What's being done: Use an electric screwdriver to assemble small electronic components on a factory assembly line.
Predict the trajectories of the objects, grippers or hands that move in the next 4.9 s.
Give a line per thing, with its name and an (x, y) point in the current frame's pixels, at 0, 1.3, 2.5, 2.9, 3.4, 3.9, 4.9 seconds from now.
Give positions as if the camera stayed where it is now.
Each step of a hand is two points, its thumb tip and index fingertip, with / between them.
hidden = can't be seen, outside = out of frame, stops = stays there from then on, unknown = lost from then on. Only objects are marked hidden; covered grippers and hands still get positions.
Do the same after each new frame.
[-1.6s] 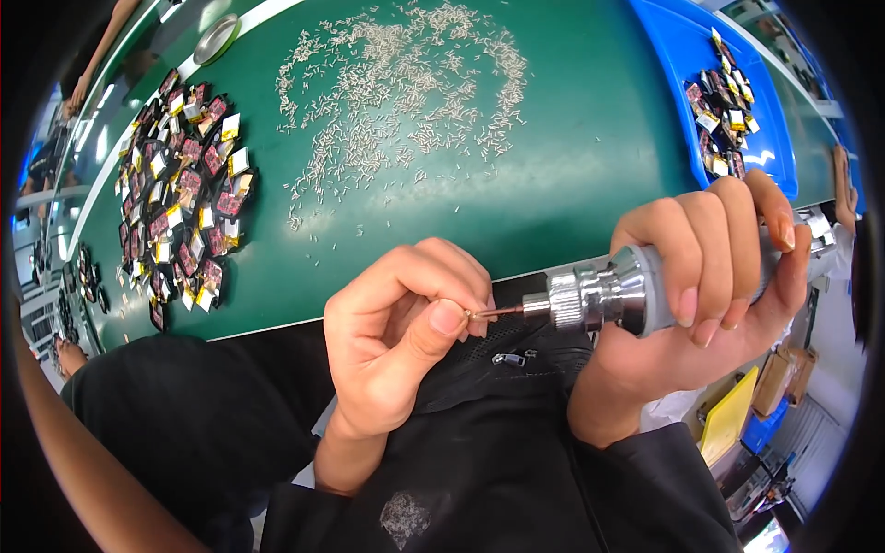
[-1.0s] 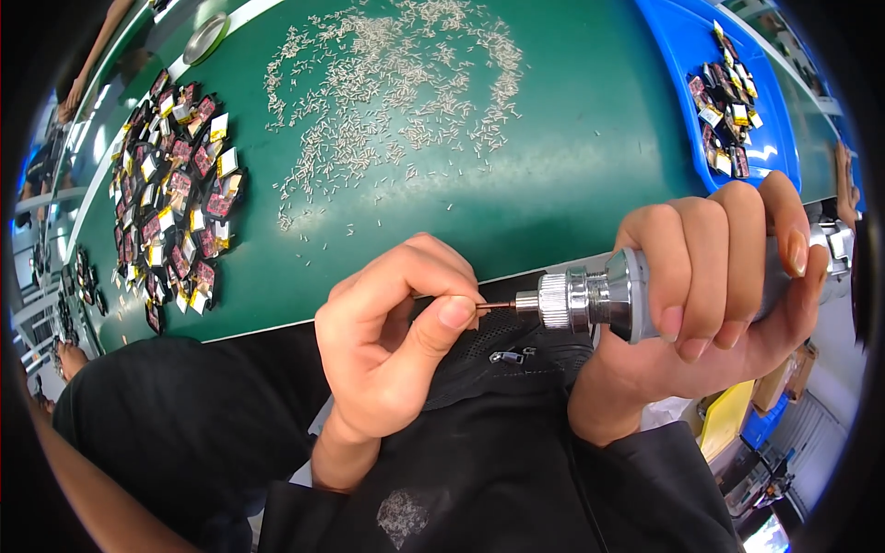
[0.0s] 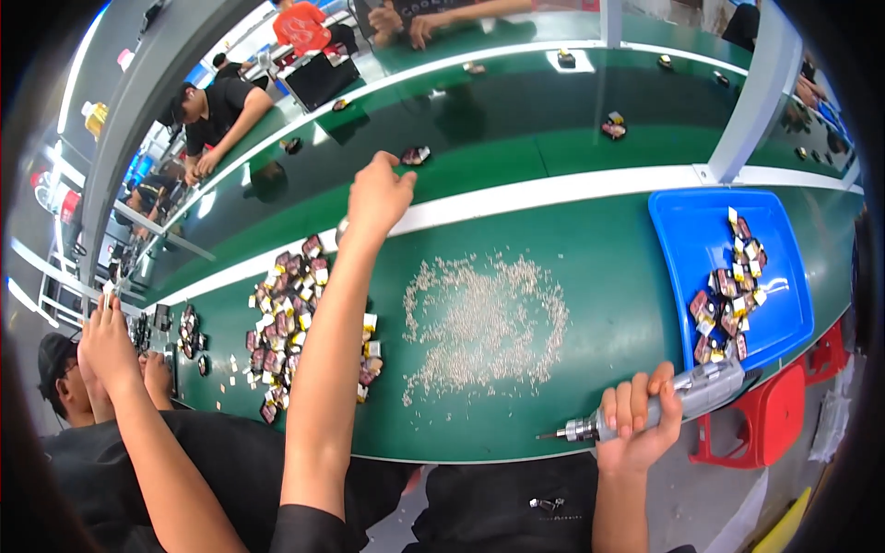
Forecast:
grey electric screwdriver: (650, 406) (647, 454) (689, 412) (683, 399) (660, 391) (675, 405) (648, 408)
black electronic module with battery: (415, 156) (590, 409) (592, 420) (595, 422) (592, 418) (372, 332) hidden
tiny silver screw: (539, 437) hidden (611, 416) hidden hidden hidden hidden
left hand: (411, 177)/(393, 163) (570, 424)/(587, 401) (563, 441)/(586, 411) (568, 440)/(588, 413) (564, 435)/(584, 410) (374, 362)/(374, 328) (484, 392)/(455, 320)
right hand: (675, 380)/(659, 391) (646, 446)/(636, 452) (767, 381)/(729, 394) (748, 355)/(708, 377) (693, 364)/(671, 386) (709, 388)/(696, 385) (666, 388)/(653, 397)

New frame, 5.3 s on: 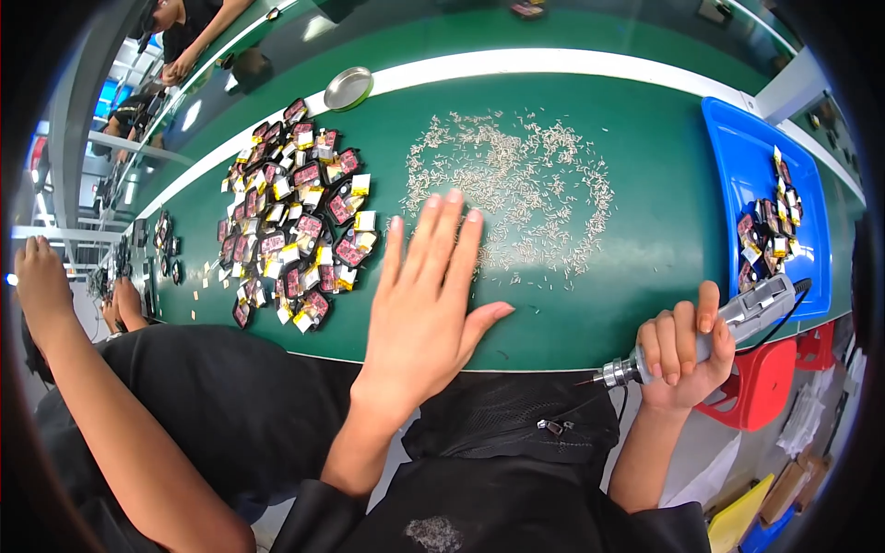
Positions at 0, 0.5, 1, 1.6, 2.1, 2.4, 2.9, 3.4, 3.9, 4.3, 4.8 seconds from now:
grey electric screwdriver: (700, 336) (693, 340) (694, 341) (696, 340) (659, 399) (663, 397) (667, 401) (701, 340) (702, 321) (708, 324) (701, 388)
black electronic module with battery: (527, 8) (527, 8) (527, 8) (527, 8) (527, 8) (527, 8) (527, 8) (527, 8) (413, 20) (418, 11) (621, 311)
tiny silver screw: hidden hidden hidden (477, 340) (513, 399) (521, 398) (537, 391) (561, 346) (572, 341) (577, 373) (582, 414)
left hand: (489, 303)/(474, 213) (371, 291)/(373, 279) (397, 315)/(406, 306) (461, 334)/(457, 331) (504, 378)/(514, 393) (512, 382)/(522, 395) (530, 380)/(522, 393) (440, 201)/(436, 222) (421, 35)/(397, 23) (406, 27)/(412, 17) (582, 325)/(619, 284)
right hand: (726, 319)/(707, 324) (729, 314)/(713, 321) (731, 316)/(716, 322) (734, 312)/(717, 322) (763, 377)/(734, 385) (767, 373)/(736, 380) (760, 384)/(728, 393) (747, 314)/(726, 320) (721, 300)/(704, 308) (721, 295)/(703, 305) (718, 372)/(705, 378)

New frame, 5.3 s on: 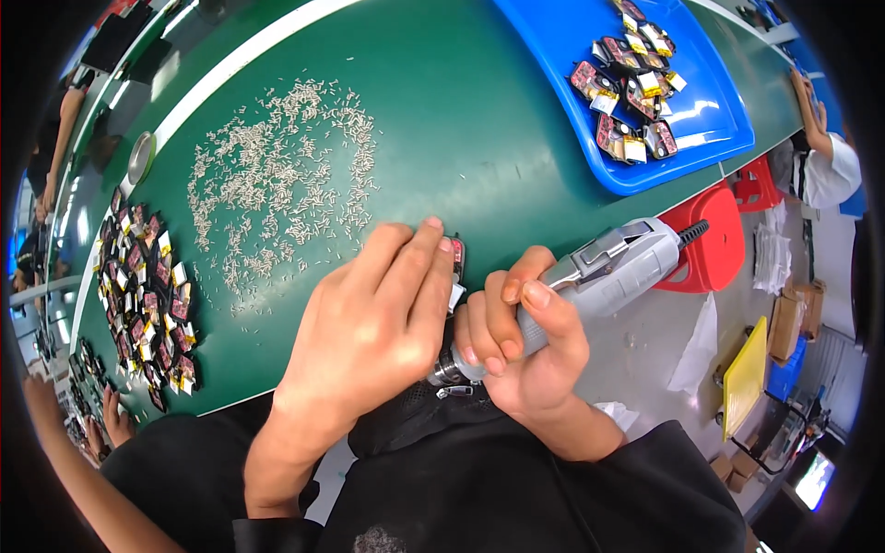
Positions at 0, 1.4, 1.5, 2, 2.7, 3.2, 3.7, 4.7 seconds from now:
grey electric screwdriver: (553, 311) (583, 218) (586, 220) (593, 260) (589, 258) (597, 226) (568, 226) (588, 237)
black electronic module with battery: (451, 263) (454, 279) (454, 280) (455, 279) (458, 282) (465, 288) (472, 291) (136, 255)
left hand: (415, 289)/(439, 247) (432, 325)/(443, 272) (434, 329)/(443, 274) (442, 318)/(448, 273) (442, 326)/(446, 270) (433, 320)/(445, 269) (437, 319)/(447, 272) (162, 317)/(136, 285)
right hand: (533, 285)/(518, 291) (722, 129)/(637, 171) (721, 134)/(639, 174) (736, 228)/(675, 219) (734, 192)/(667, 206) (720, 141)/(643, 171) (683, 125)/(591, 193) (639, 184)/(603, 201)

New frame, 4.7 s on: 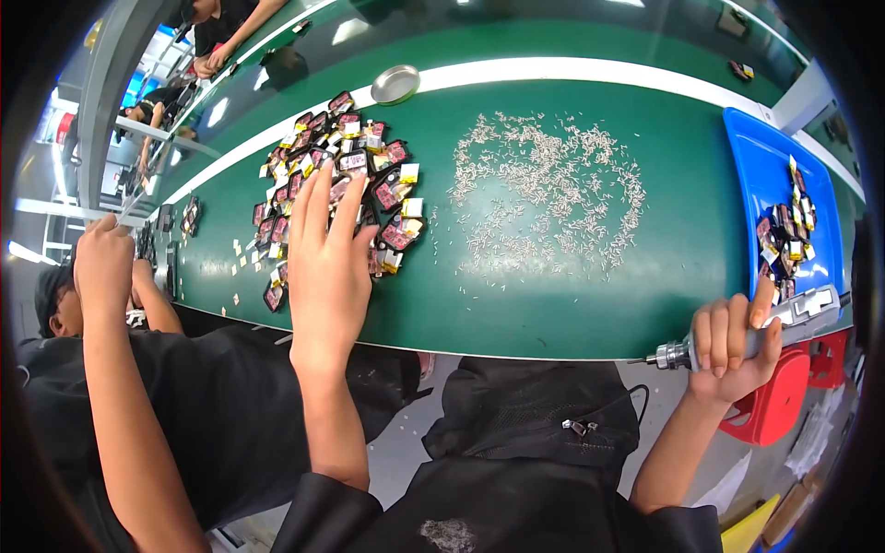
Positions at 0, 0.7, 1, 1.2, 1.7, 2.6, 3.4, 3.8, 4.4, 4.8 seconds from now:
grey electric screwdriver: (747, 337) (732, 336) (730, 339) (731, 339) (730, 342) (732, 334) (712, 388) (709, 384) (751, 320) (741, 316)
black electronic module with battery: (741, 71) (741, 71) (741, 71) (741, 71) (741, 71) (741, 71) (741, 71) (741, 71) (741, 71) (664, 39)
tiny silver screw: hidden hidden hidden hidden hidden hidden (571, 390) (588, 381) (637, 324) (639, 330)
left hand: (373, 232)/(374, 188) (413, 234)/(417, 219) (403, 232)/(408, 217) (403, 234)/(406, 221) (401, 234)/(407, 220) (502, 282)/(512, 274) (567, 385)/(583, 391) (584, 375)/(580, 379) (596, 159)/(585, 177) (655, 64)/(642, 42)
right hand: (781, 316)/(761, 319) (758, 315)/(741, 324) (761, 317)/(743, 326) (761, 319)/(744, 327) (761, 319)/(744, 328) (746, 319)/(726, 329) (801, 368)/(777, 375) (794, 371)/(765, 375) (774, 303)/(757, 308) (751, 309)/(734, 312)

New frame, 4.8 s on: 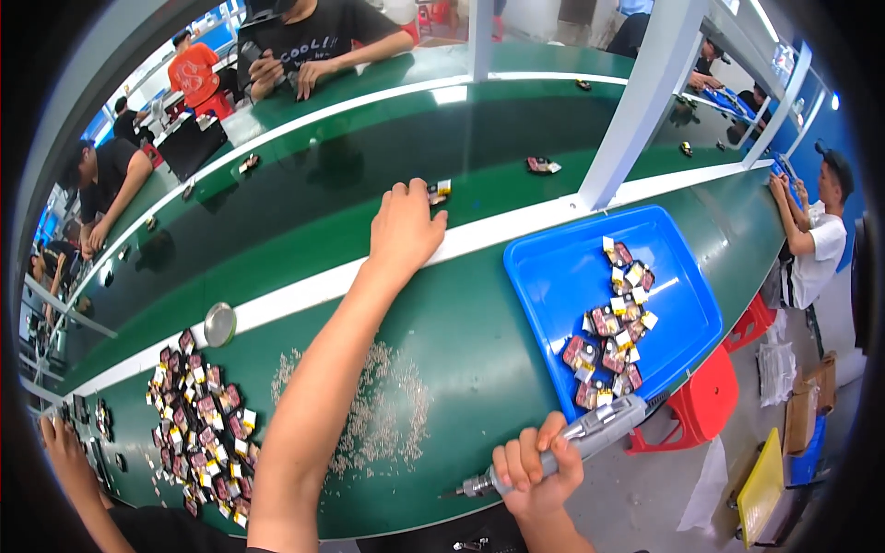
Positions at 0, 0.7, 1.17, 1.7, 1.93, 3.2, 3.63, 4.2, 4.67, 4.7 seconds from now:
grey electric screwdriver: (556, 448) (556, 463) (542, 508) (537, 500) (563, 503) (545, 471) (523, 478) (574, 471) stops
black electronic module with battery: (436, 194) (460, 354) (473, 485) (482, 487) (485, 487) (478, 488) (473, 489) (186, 461) hidden hidden
tiny silver screw: (441, 504) (448, 510) (446, 552) hidden hidden hidden hidden hidden hidden hidden
left hand: (438, 216)/(423, 196) (417, 361)/(457, 326) (450, 488)/(466, 465) (458, 496)/(475, 476) (459, 504)/(471, 476) (457, 506)/(470, 482) (454, 507)/(469, 478) (217, 457)/(203, 428) (460, 445)/(474, 425) (466, 444)/(479, 425)
right hand: (565, 437)/(548, 446) (566, 452)/(551, 462) (550, 498)/(536, 509) (525, 492)/(511, 501) (569, 498)/(552, 506) (602, 440)/(555, 464) (551, 470)/(534, 473) (596, 452)/(585, 460) (582, 453)/(565, 463) (583, 454)/(566, 463)

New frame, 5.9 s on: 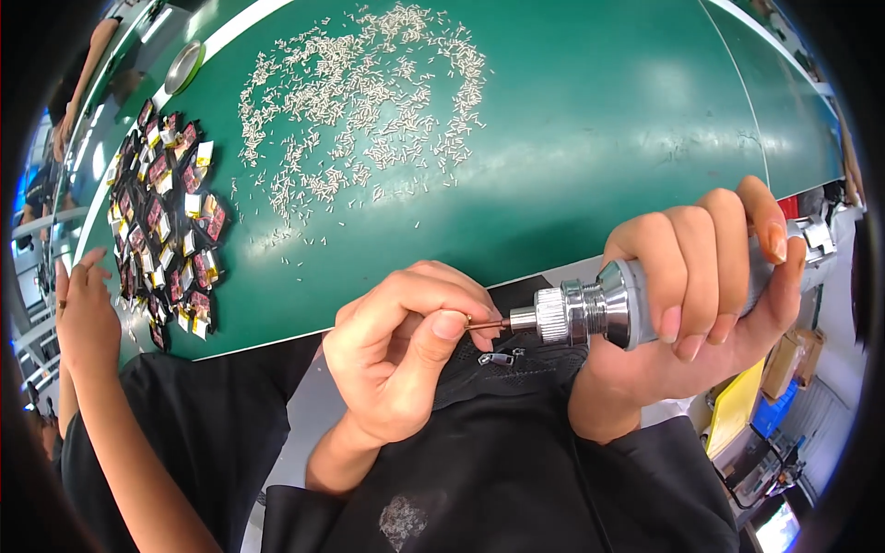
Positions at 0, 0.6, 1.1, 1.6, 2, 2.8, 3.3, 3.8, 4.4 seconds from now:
grey electric screwdriver: (671, 293) (668, 310) (700, 217) (697, 202) (702, 197) (757, 194) (766, 199) (770, 195) (732, 254)
black electronic module with battery: hidden hidden hidden hidden hidden outside hidden hidden (588, 245)
tiny silver screw: (470, 326) (485, 318) (500, 250) (542, 228) hidden hidden hidden hidden hidden
left hand: (466, 309)/(479, 305) (471, 308)/(464, 311) (409, 137)/(405, 97) outside outside outside outside (733, 33)/(742, 16) (483, 269)/(529, 214)
right hand: (804, 246)/(779, 249) (812, 276)/(784, 282) (759, 191)/(740, 193) (698, 179)/(680, 185) (681, 174)/(677, 177) (748, 174)/(744, 177) (754, 179)/(752, 185) (784, 177)/(775, 172) (771, 228)/(763, 231)

